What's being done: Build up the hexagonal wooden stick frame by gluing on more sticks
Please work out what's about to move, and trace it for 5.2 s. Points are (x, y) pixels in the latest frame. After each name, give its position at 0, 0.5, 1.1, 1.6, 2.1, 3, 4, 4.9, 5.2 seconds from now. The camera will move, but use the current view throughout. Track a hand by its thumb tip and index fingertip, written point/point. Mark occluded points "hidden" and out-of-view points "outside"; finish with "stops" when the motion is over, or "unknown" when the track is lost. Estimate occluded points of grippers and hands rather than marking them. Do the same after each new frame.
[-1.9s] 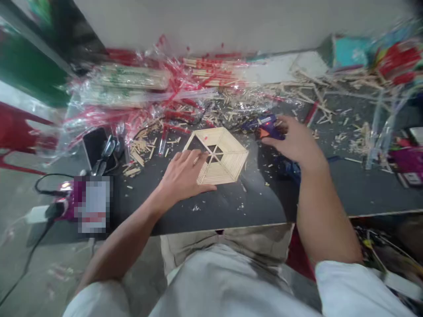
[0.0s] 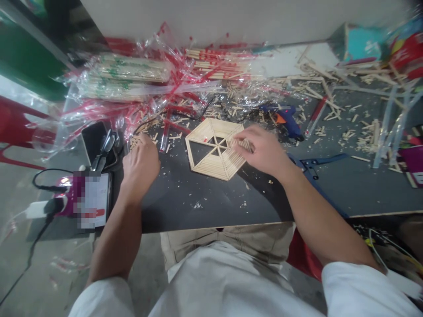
short wooden stick piece: hidden hidden (190, 139) (213, 152) hidden hidden (219, 158) (223, 155) (223, 156)
left hand: (152, 153)/(151, 146) (160, 139)/(165, 130) (187, 144)/(190, 139) (208, 161)/(212, 157) (217, 167)/(215, 164) (213, 170)/(208, 158) (215, 159)/(216, 161) (217, 157)/(210, 166) (218, 156)/(212, 165)
right hand: (235, 146)/(231, 141) (216, 182)/(213, 157) (226, 181)/(217, 166) (219, 164)/(215, 156) (219, 164)/(217, 164) (223, 158)/(220, 161) (223, 161)/(217, 161) (230, 158)/(226, 162) (230, 159)/(225, 161)

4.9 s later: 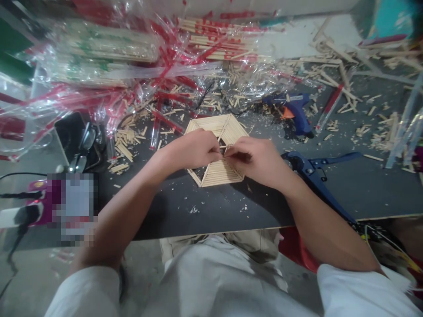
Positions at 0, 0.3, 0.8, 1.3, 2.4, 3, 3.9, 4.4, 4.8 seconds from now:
blue pipe cutter: (314, 172) (314, 172) (314, 172) (314, 172) (314, 172) (314, 172) (314, 172) (314, 172) (324, 169)
left hand: (216, 156)/(208, 167) (216, 155)/(209, 166) (214, 155)/(210, 164) (215, 156)/(209, 165) (205, 167)/(211, 168) (207, 170)/(213, 172) (206, 168)/(212, 170) (210, 168)/(222, 169) (211, 164)/(219, 163)
right hand: (230, 158)/(226, 162) (230, 159)/(225, 161) (229, 160)/(226, 161) (225, 161)/(225, 161) (219, 167)/(223, 165) (218, 177)/(224, 172) (217, 176)/(223, 170) (302, 187)/(319, 154) (321, 183)/(326, 163)

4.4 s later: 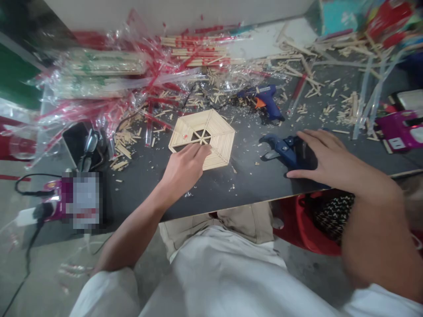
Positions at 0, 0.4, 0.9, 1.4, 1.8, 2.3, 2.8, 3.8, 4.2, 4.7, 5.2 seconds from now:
blue pipe cutter: (290, 151) (296, 145) (227, 154) (219, 155) (218, 155) (218, 153) (252, 148) (320, 138) stops
short wooden stick piece: (210, 147) (208, 145) (206, 141) (206, 146) (206, 146) (206, 145) (202, 141) hidden hidden (210, 136) (211, 135)
left hand: (196, 154)/(208, 155) (197, 150)/(206, 151) (201, 145)/(204, 145) (205, 149)/(204, 153) (205, 149)/(204, 153) (203, 148)/(204, 152) (196, 144)/(201, 148) unknown
right hand: (283, 165)/(293, 134) (295, 158)/(299, 141) (232, 163)/(225, 171) (223, 167)/(218, 166) (222, 168)/(218, 168) (221, 165)/(225, 179) unknown

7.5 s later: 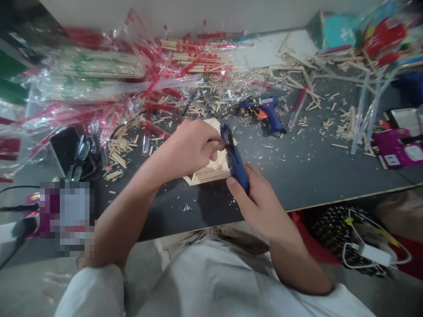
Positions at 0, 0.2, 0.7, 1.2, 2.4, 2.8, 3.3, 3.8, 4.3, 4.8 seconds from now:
blue hot glue gun: (269, 111) (269, 111) (269, 111) (269, 111) (269, 111) (269, 111) (269, 111) (269, 111) (268, 104) (276, 98)
blue pipe cutter: (236, 162) (236, 162) (235, 161) (235, 160) (285, 143) (302, 164) (303, 162) stops
left hand: (215, 145)/(213, 161) (215, 145)/(212, 162) (211, 146)/(218, 156) (210, 145)/(215, 154) (212, 143)/(214, 155) (203, 147)/(211, 146) (185, 157)/(197, 152) (181, 153)/(192, 145) (184, 151)/(186, 143) (191, 149)/(194, 151)
right hand: (228, 177)/(225, 175) (227, 177)/(224, 174) (225, 176)/(226, 172) (224, 175)/(226, 176) (279, 157)/(276, 169) (294, 170)/(318, 163) (288, 159)/(304, 141) (261, 119)/(278, 118) (256, 121)/(268, 110) (256, 115)/(270, 109)

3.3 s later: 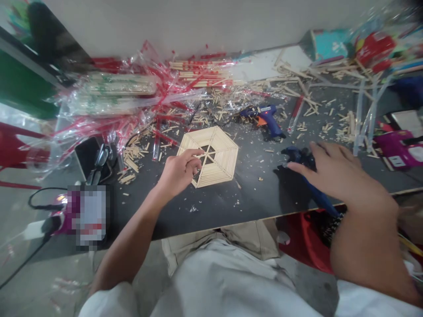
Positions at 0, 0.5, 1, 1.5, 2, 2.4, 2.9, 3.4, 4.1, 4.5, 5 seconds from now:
blue hot glue gun: (267, 118) (267, 118) (266, 111) (272, 106) (251, 118) (232, 128) (231, 128) (229, 130) (245, 121) (233, 126) (230, 127)
short wooden stick piece: hidden hidden hidden (200, 153) (201, 153) (202, 153) (201, 154) (202, 156) (196, 151) (190, 146) (192, 146)
left hand: (192, 160)/(203, 156) (188, 157)/(198, 150) (190, 156)/(193, 148) (197, 153)/(199, 155) (198, 153)/(200, 154) (201, 154)/(200, 155) (202, 155)/(201, 157) (202, 156)/(202, 157) (198, 154)/(195, 154) (193, 148)/(190, 150) (193, 149)/(189, 151)
right hand: (290, 162)/(305, 145) (262, 125)/(279, 123) (257, 127)/(268, 116) (256, 122)/(270, 116) unknown

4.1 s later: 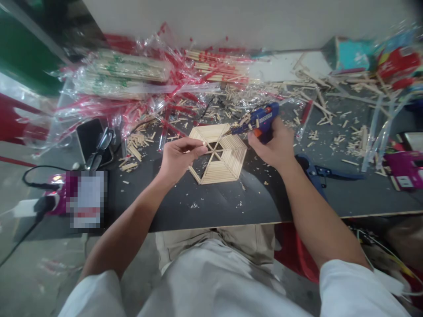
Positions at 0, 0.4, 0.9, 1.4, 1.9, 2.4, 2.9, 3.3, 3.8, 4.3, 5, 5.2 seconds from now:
blue hot glue gun: (263, 120) (249, 124) (245, 125) (244, 125) (246, 125) (273, 113) (295, 119) (289, 122) stops
short wooden stick piece: (206, 145) (201, 140) (202, 139) (202, 140) (201, 140) (201, 140) (209, 147) (217, 156) (219, 166) (220, 164) (204, 142) (204, 144)
left hand: (208, 149)/(204, 149) (204, 141)/(200, 143) (204, 142)/(198, 144) (203, 142)/(198, 145) (204, 143)/(198, 144) (205, 143)/(199, 143) (211, 150)/(206, 150) (221, 160)/(216, 158) (231, 172)/(215, 168) (231, 169)/(217, 167) (203, 142)/(204, 144) (205, 147)/(204, 146)
right hand: (249, 135)/(257, 128) (238, 140)/(246, 134) (236, 141)/(244, 138) (237, 141)/(241, 137) (236, 141)/(242, 137) (255, 130)/(265, 125) (277, 122)/(286, 116) (219, 158)/(221, 160) (219, 169)/(223, 170) (217, 170)/(220, 167) (228, 154)/(235, 151) (225, 156)/(223, 156)

